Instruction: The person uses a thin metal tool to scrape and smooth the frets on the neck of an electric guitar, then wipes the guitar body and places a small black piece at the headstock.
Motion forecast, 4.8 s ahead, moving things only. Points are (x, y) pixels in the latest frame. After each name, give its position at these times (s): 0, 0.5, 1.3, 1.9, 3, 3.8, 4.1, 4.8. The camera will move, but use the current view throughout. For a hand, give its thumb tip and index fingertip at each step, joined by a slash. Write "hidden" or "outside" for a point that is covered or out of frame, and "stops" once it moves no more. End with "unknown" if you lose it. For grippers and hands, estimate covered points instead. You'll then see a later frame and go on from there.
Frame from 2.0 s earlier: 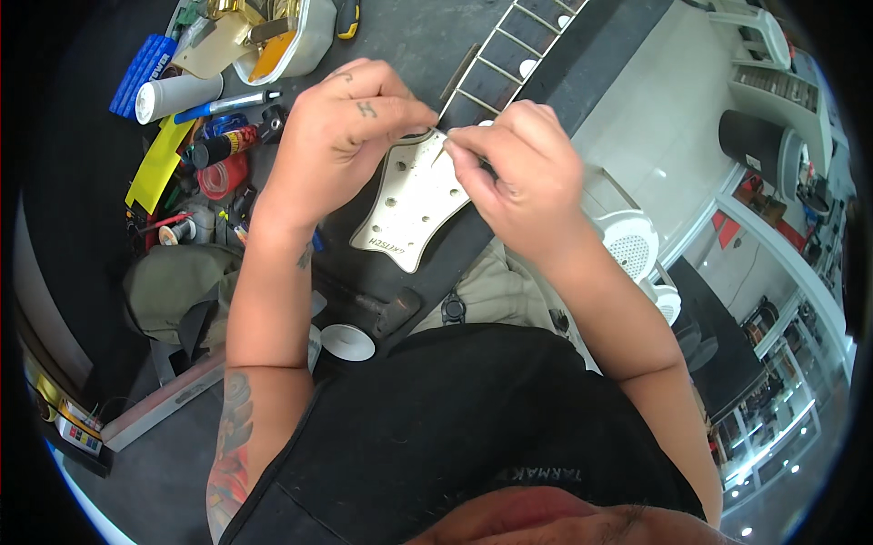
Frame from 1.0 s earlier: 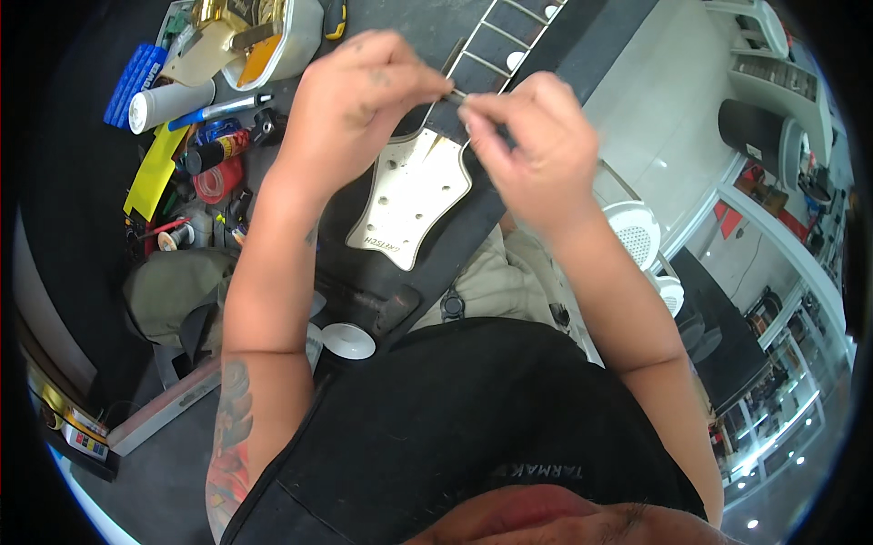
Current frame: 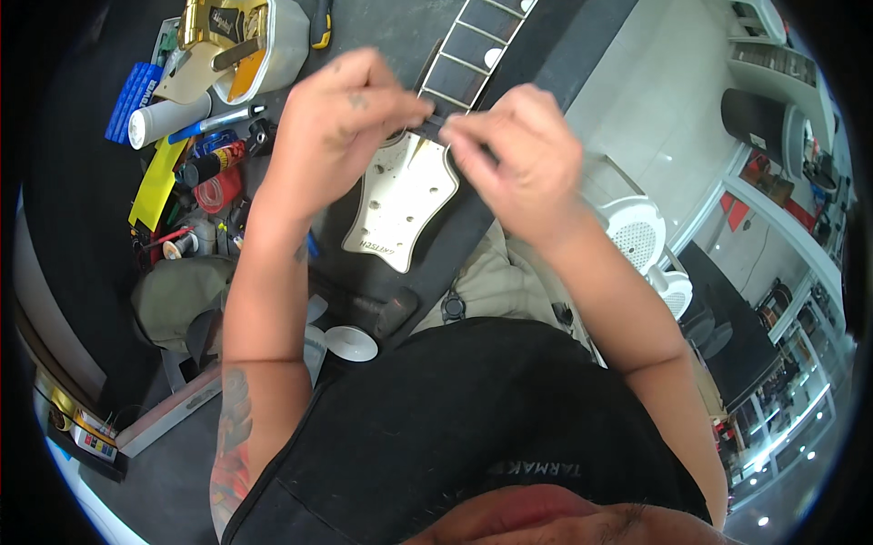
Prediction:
thin metal scraper blade: (435, 121) (454, 98) (457, 102) (441, 139) (455, 134) (459, 132) (472, 109) (444, 162)
left hand: (404, 116)/(433, 100) (417, 104)/(444, 88) (426, 107)/(451, 93) (412, 137)/(435, 121) (423, 136)/(447, 118) (432, 132)/(450, 116) (438, 114)/(462, 98) (418, 160)/(439, 146)
right hand: (457, 134)/(458, 122) (468, 121)/(473, 109) (471, 129)/(482, 123) (460, 157)/(468, 151) (468, 156)/(479, 149) (474, 153)/(483, 142) (482, 138)/(493, 127) (461, 178)/(468, 167)

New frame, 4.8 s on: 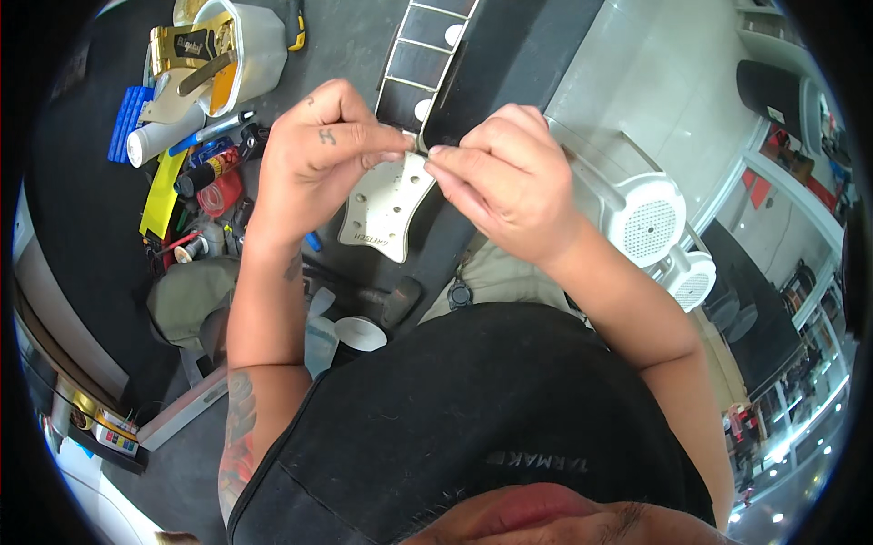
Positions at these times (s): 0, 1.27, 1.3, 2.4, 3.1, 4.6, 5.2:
thin metal scraper blade: (419, 151) (406, 135) (405, 136) (392, 114) (389, 122) (404, 84) (401, 103)
left hand: (394, 151)/(410, 136) (370, 130)/(393, 113) (370, 130)/(393, 114) (368, 114)/(383, 100) (365, 121)/(378, 108) (372, 93)/(389, 75) (373, 109)/(387, 95)
right hand: (440, 166)/(441, 154) (432, 146)/(432, 137) (430, 148)/(431, 139) (416, 131)/(413, 122) (412, 142)/(410, 135) (423, 116)/(423, 103) (421, 127)/(423, 117)

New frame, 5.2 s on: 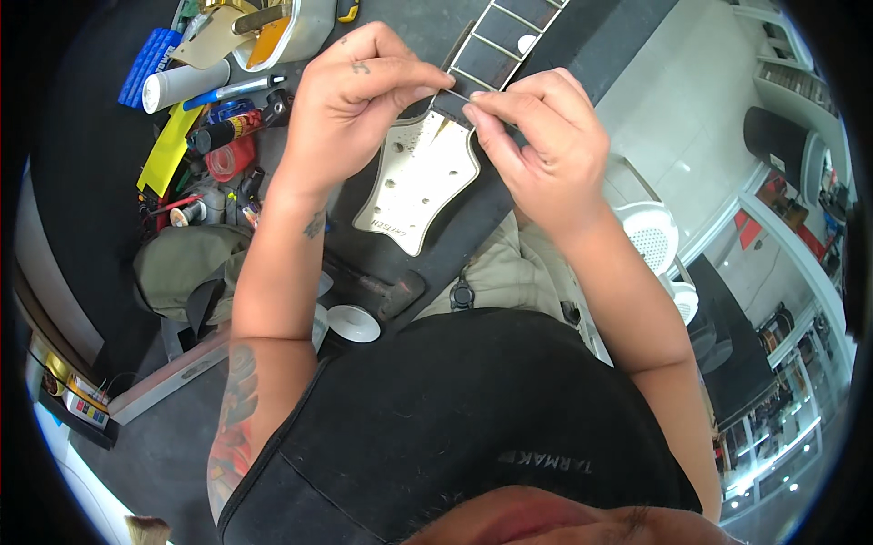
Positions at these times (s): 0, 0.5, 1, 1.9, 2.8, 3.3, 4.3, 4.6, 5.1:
thin metal scraper blade: (458, 95) (472, 52) (486, 33) (476, 40) (471, 70) (472, 65) (475, 78) (480, 87) (511, 49)
left hand: (426, 96)/(447, 85) (435, 49)/(459, 34) (445, 34)/(465, 23) (435, 38)/(452, 26) (444, 61)/(463, 50) (440, 57)/(466, 46) (445, 71)/(475, 54) (433, 79)/(478, 63) (454, 47)/(499, 34)
right hand: (472, 123)/(480, 113) (492, 72)/(501, 67) (497, 63)/(502, 45) (487, 67)/(493, 57) (491, 89)/(497, 81) (497, 84)/(501, 72) (497, 98)/(506, 91) (499, 106)/(510, 101) (516, 87)/(528, 82)

